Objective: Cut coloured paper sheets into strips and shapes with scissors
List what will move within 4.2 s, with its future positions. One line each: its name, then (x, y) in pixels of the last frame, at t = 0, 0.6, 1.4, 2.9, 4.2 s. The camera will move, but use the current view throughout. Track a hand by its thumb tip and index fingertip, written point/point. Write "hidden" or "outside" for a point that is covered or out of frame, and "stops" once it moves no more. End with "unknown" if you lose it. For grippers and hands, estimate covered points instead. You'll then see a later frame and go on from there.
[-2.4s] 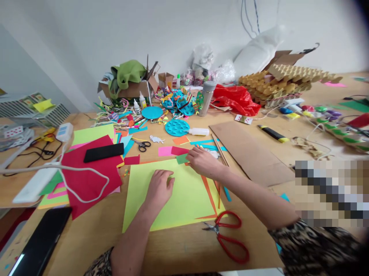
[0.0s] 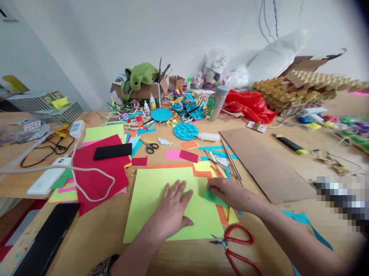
small green paper rectangle: (215, 197) (208, 199) (209, 196) (163, 157) (188, 161)
small red paper rectangle: (140, 161) (140, 161) (140, 161) (150, 149) (176, 154)
large orange paper sheet: (221, 211) (218, 211) (214, 212) (214, 201) (214, 201)
large pale yellow paper sheet: (232, 216) (229, 218) (226, 208) stops
left hand: (193, 225)/(194, 193) (192, 238)/(195, 203) (173, 240)/(182, 211) (182, 204)/(178, 196) (174, 221)/(181, 204)
right hand: (213, 189)/(210, 195) (210, 192)/(208, 199) (208, 189)/(208, 196) (156, 152)/(157, 150) (195, 148)/(196, 144)

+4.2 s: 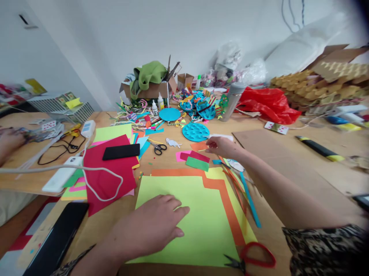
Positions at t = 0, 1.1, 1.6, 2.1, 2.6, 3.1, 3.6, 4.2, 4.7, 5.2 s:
small green paper rectangle: (197, 164) (200, 148) (189, 162) (189, 163) (192, 169) (176, 159) (178, 161) (177, 194) (180, 191) (153, 171)
small red paper rectangle: (200, 156) (197, 151) (184, 167) (184, 169) (185, 171) (170, 163) (171, 165) (165, 182) (168, 179) (146, 179)
small red paper rectangle: (185, 156) (186, 147) (174, 162) (175, 161) (181, 163) (164, 156) (165, 159) (162, 192) (166, 189) (140, 171)
large lime-green paper sheet: (184, 217) (184, 217) (184, 217) (184, 217) (184, 217) (184, 217) (184, 217) (191, 219) (196, 213) (207, 220)
large orange paper sheet: (230, 211) (230, 211) (230, 211) (230, 211) (230, 211) (230, 211) (230, 211) (230, 217) (234, 217) (252, 220)
left hand: (184, 233)/(192, 213) (207, 201)/(205, 197) (186, 164)/(185, 164) (185, 165)/(181, 168) (184, 162)/(184, 168) (175, 159)/(173, 158) (175, 159)/(174, 158) (174, 189)/(175, 186) (177, 186)/(177, 183) (149, 169)/(146, 167)
right hand: (205, 151)/(206, 146) (196, 147)/(200, 146) (186, 160)/(194, 163) (188, 160)/(196, 165) (190, 166)/(195, 164) (204, 146)/(204, 147) (203, 184)/(203, 170) (203, 189)/(203, 175) (211, 187)/(207, 178) unknown

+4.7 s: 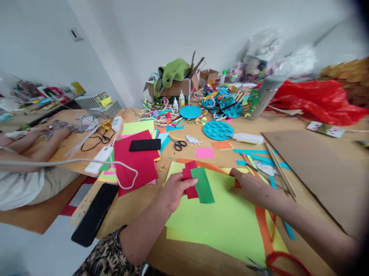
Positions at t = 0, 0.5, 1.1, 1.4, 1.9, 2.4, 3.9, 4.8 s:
small green paper rectangle: (202, 186) (176, 163) (173, 162) (172, 161) (168, 159) (171, 159) (204, 174) hidden
small red paper rectangle: (192, 172) (168, 170) (166, 167) (165, 167) (161, 164) (164, 164) (191, 171) (207, 150)
small red paper rectangle: (188, 182) (162, 163) (160, 160) (160, 161) (155, 156) (159, 158) (183, 162) (198, 147)
large lime-green paper sheet: (216, 211) (229, 219) (248, 232) (241, 233) (239, 231) stops
large orange paper sheet: (262, 221) (286, 228) (325, 240) (316, 246) (294, 218) stops
small yellow paper rectangle: hidden (170, 196) (170, 196) (170, 196) (168, 191) (176, 187) (197, 160) (209, 147)
left hand: (199, 180)/(199, 178) (172, 162)/(169, 159) (169, 160)/(168, 157) (168, 159)/(167, 157) (167, 158)/(163, 158) (170, 159)/(167, 159) (196, 167)/(192, 162) (194, 169)/(190, 166)

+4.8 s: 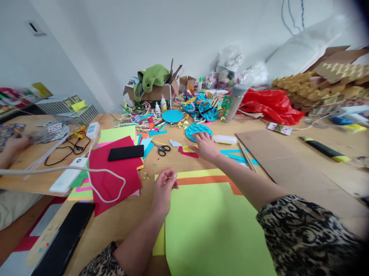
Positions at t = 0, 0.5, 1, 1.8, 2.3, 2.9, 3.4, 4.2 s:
large lime-green paper sheet: (214, 228) (214, 228) (214, 228) (221, 236) (233, 249) (224, 228) (218, 219) (214, 213)
large orange paper sheet: (235, 188) (235, 188) (235, 188) (286, 239) outside outside (272, 219) (272, 204)
white glue bottle: (225, 140) (211, 134) (197, 145) stops
left hand: (177, 173)/(174, 170) (177, 174)/(176, 172) (181, 177)/(180, 174) outside/(198, 257) outside/(196, 270) (170, 252)/(187, 249) (173, 254)/(186, 249) (165, 247)/(175, 245)
right hand: (192, 145)/(194, 135) (215, 140)/(208, 134) (207, 146)/(202, 133) (279, 259)/(279, 235) (314, 265)/(307, 258) (285, 240)/(275, 231) (271, 226)/(273, 213) (270, 233)/(266, 220)

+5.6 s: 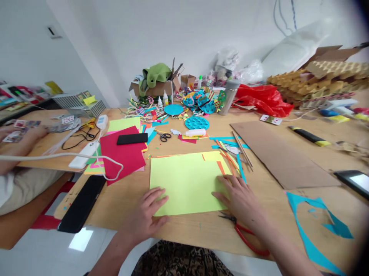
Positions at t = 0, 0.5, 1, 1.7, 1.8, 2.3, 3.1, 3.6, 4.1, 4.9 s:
large lime-green paper sheet: (187, 184) (179, 177) stops
large orange paper sheet: (221, 169) (212, 161) stops
black smartphone: (132, 139) (132, 138) (137, 139) (143, 136) (147, 136) stops
large red paper sheet: (122, 154) (122, 154) (122, 154) (122, 154) (122, 154) (122, 154) (121, 142) (165, 153) (185, 156) (188, 167)
golden yellow notched paper sheet: hidden hidden hidden hidden hidden hidden (130, 161) (126, 152) (134, 153) (175, 165)
left hand: (164, 214)/(168, 198) (142, 148)/(140, 137) (129, 145)/(134, 130) (143, 145)/(137, 129) (147, 143)/(140, 129) (152, 142)/(141, 131) (112, 156)/(116, 156) (140, 162)/(139, 151) (124, 153)/(120, 146) (165, 164)/(166, 155)
right hand: (216, 191)/(217, 180) (216, 191)/(218, 179) (217, 192)/(218, 180) (217, 191)/(218, 180) (217, 192)/(218, 180) (218, 194)/(219, 181) (145, 155)/(151, 163) (168, 149)/(170, 148) (190, 155)/(191, 157) (190, 166)/(194, 173)

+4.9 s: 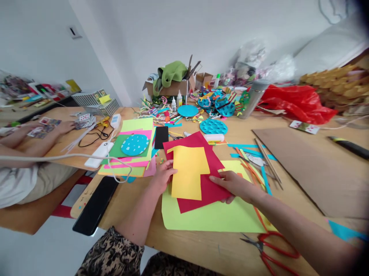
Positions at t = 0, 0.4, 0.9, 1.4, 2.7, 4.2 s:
large red paper sheet: (202, 175) (200, 178) (192, 182) stops
golden yellow notched paper sheet: (189, 172) (189, 168) (192, 171) (196, 169) (186, 182) (186, 182)
blue paper disc with pale dots: (135, 145) (135, 145) (135, 145) (135, 145) (133, 143) (120, 130)
dark green paper sheet: (122, 149) (122, 149) (122, 149) (122, 149) (122, 149) (185, 171)
left hand: (179, 172)/(180, 161) (178, 169)/(177, 158) (180, 174)/(177, 161) (183, 173)/(179, 160) (140, 153)/(137, 143) (119, 144)/(118, 134)
right hand: (208, 177)/(211, 184) (208, 186)/(213, 192) unknown

